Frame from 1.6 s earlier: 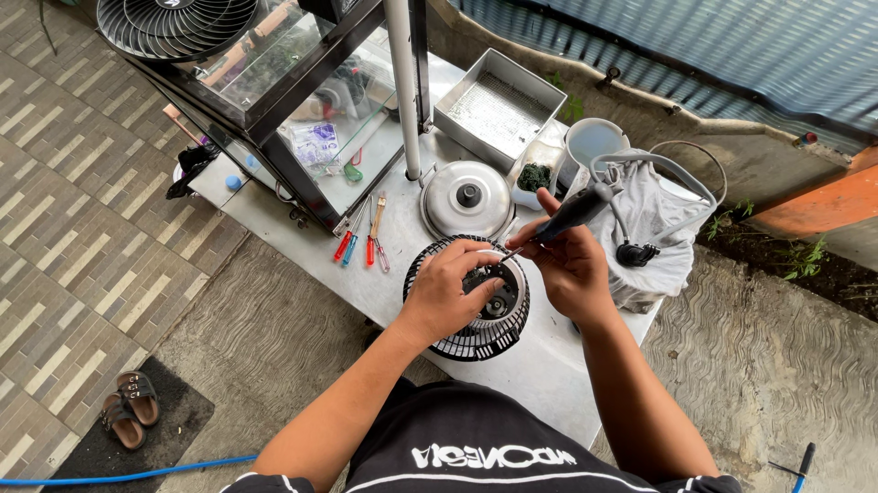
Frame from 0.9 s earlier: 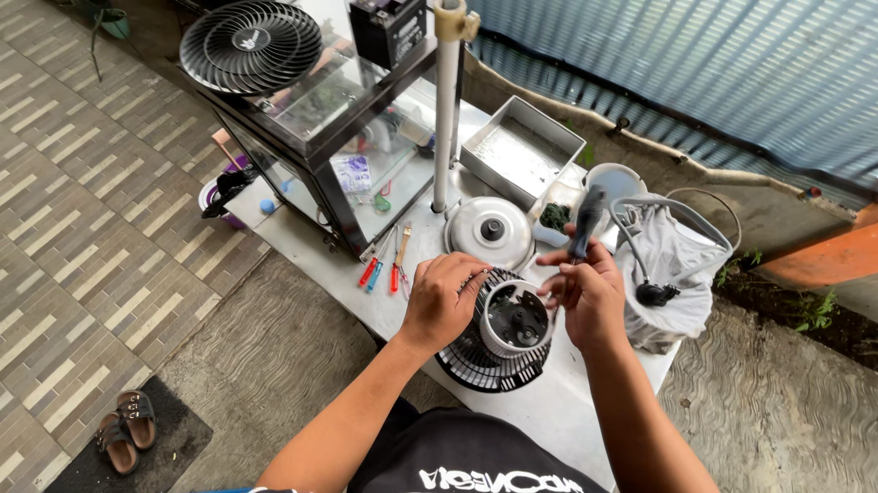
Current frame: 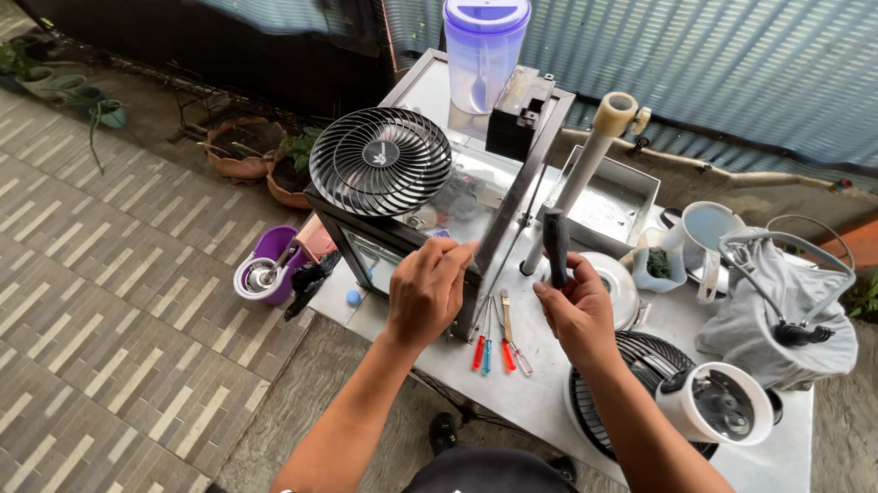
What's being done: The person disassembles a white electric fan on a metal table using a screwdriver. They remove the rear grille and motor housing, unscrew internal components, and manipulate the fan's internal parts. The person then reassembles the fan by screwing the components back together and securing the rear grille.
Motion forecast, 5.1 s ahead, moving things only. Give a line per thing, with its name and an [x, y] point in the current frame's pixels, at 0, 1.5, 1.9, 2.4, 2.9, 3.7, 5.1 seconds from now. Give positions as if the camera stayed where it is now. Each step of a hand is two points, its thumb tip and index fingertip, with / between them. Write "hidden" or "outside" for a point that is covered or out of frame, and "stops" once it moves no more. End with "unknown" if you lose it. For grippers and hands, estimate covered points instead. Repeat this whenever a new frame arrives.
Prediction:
black-handled screwdriver: [557, 255] [654, 275] [754, 324] [777, 322] [734, 342] [740, 365] [727, 362]
left hand: [467, 256]/[472, 242] [579, 291]/[591, 289] [665, 350]/[671, 341] [713, 456]/[683, 349] [720, 434]/[679, 347] [722, 437]/[694, 350] [693, 399]/[688, 385]
right hand: [539, 286]/[546, 256] [661, 299]/[637, 270] [749, 348]/[741, 328] [748, 349]/[749, 311] [711, 373]/[713, 333] [720, 386]/[711, 362] [701, 393]/[713, 362]

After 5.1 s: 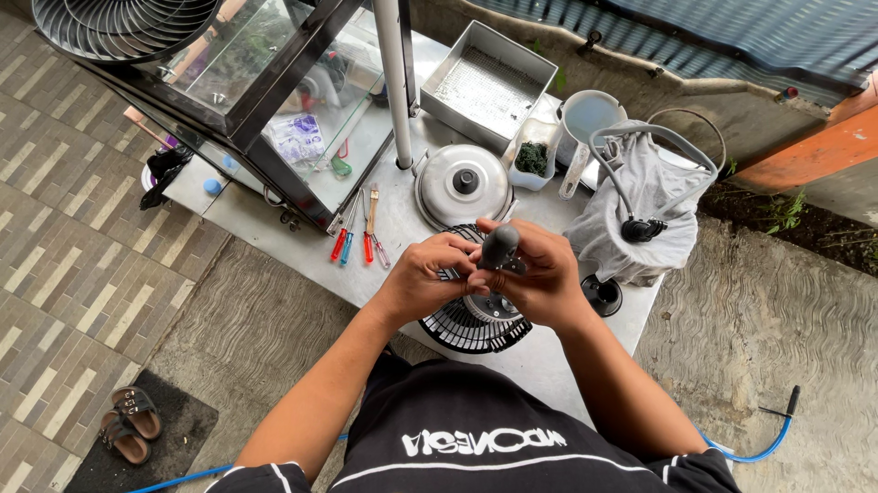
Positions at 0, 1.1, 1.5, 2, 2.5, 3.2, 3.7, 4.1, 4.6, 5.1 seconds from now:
black-handled screwdriver: [498, 249] [495, 244] [506, 259] [480, 255] [505, 262] [509, 264] [504, 262] stops
white fan motor housing with black rear grille: [479, 296] [479, 298] [476, 300] [470, 303] [466, 300] [463, 297] [465, 295] [466, 295] [465, 296] [462, 303]
right hand: [471, 280]/[481, 248] [477, 271]/[484, 217] [473, 285]/[480, 223] [475, 278]/[480, 245] [491, 285]/[502, 246] [468, 279]/[485, 229] [474, 280]/[484, 234] [477, 278]/[485, 236] [475, 282]/[485, 239] [476, 286]/[490, 247]

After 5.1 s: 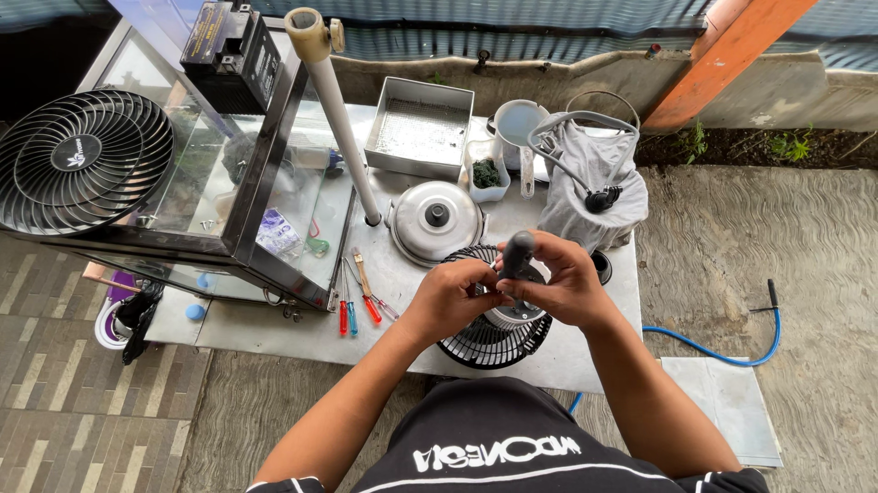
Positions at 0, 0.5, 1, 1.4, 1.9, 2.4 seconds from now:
right hand: [504, 290]/[501, 251] [505, 290]/[502, 248] [500, 299]/[495, 255] [496, 300]/[496, 269] [497, 300]/[491, 266] [505, 294]/[490, 259]

